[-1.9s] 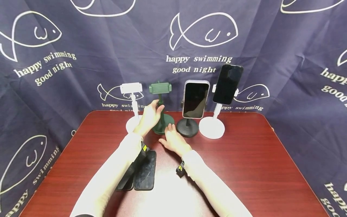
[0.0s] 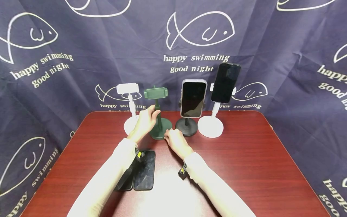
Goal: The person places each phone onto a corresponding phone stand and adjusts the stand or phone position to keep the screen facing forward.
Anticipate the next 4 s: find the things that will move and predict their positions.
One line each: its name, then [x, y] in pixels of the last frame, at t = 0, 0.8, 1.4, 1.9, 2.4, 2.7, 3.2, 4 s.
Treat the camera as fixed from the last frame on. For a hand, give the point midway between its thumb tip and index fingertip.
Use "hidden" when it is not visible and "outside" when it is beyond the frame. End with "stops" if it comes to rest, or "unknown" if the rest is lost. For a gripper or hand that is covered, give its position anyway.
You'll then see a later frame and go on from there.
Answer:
left hand: [162, 109] [160, 117] [157, 137] [154, 147] [151, 151] [153, 154] stops
right hand: [168, 139] [166, 139] [164, 157] [159, 176] [153, 181] [151, 179] stops

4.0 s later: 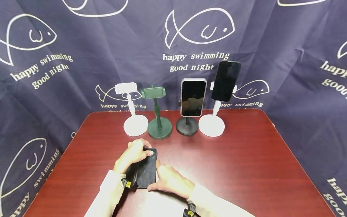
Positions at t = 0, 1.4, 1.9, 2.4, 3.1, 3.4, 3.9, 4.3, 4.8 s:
black smartphone: [146, 169] [149, 159] [154, 147] [157, 140] [154, 139] [153, 138] [153, 135] [156, 126] [154, 111]
left hand: [155, 152] [151, 140] [152, 132] [155, 136] [152, 136] [152, 135] [151, 135] [149, 136] [147, 122]
right hand: [153, 177] [155, 165] [161, 153] [164, 147] [162, 152] [164, 153] [164, 149] [164, 142] [161, 129]

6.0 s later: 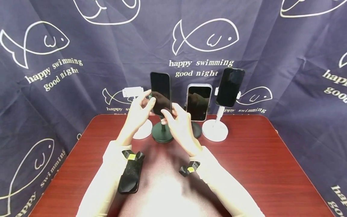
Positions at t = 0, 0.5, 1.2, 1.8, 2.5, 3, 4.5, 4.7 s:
black smartphone: [161, 94] [159, 95] [158, 94] [156, 96] stops
right hand: [166, 110] [167, 101] [164, 100] [170, 100] [169, 101] [170, 102] [173, 100] [173, 98]

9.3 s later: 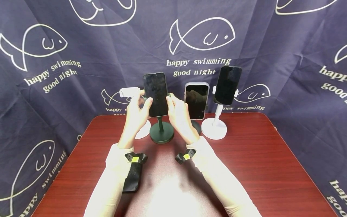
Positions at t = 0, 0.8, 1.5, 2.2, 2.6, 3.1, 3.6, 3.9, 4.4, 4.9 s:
left hand: [153, 95] [154, 94] [155, 95] [158, 105] [161, 118] [161, 124] [150, 121] [146, 119] [136, 111] [122, 95]
right hand: [170, 99] [170, 98] [170, 97] [170, 101] [167, 115] [165, 124] [158, 129] [154, 132] [147, 139] [146, 138]

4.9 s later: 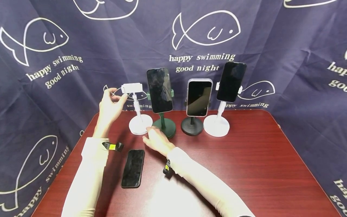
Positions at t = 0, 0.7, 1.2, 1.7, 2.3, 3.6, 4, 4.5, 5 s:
white phone stand: [137, 107] [137, 107] [137, 108] [134, 110] [133, 113] [133, 115] [132, 117] [132, 118] [131, 120]
left hand: [124, 91] [129, 81] [131, 86] [129, 88] [127, 92] [127, 94] [126, 97] [125, 97] [125, 100]
right hand: [148, 134] [147, 136] [147, 136] [147, 136] [145, 138] [146, 141] [147, 143] [147, 145] [146, 146]

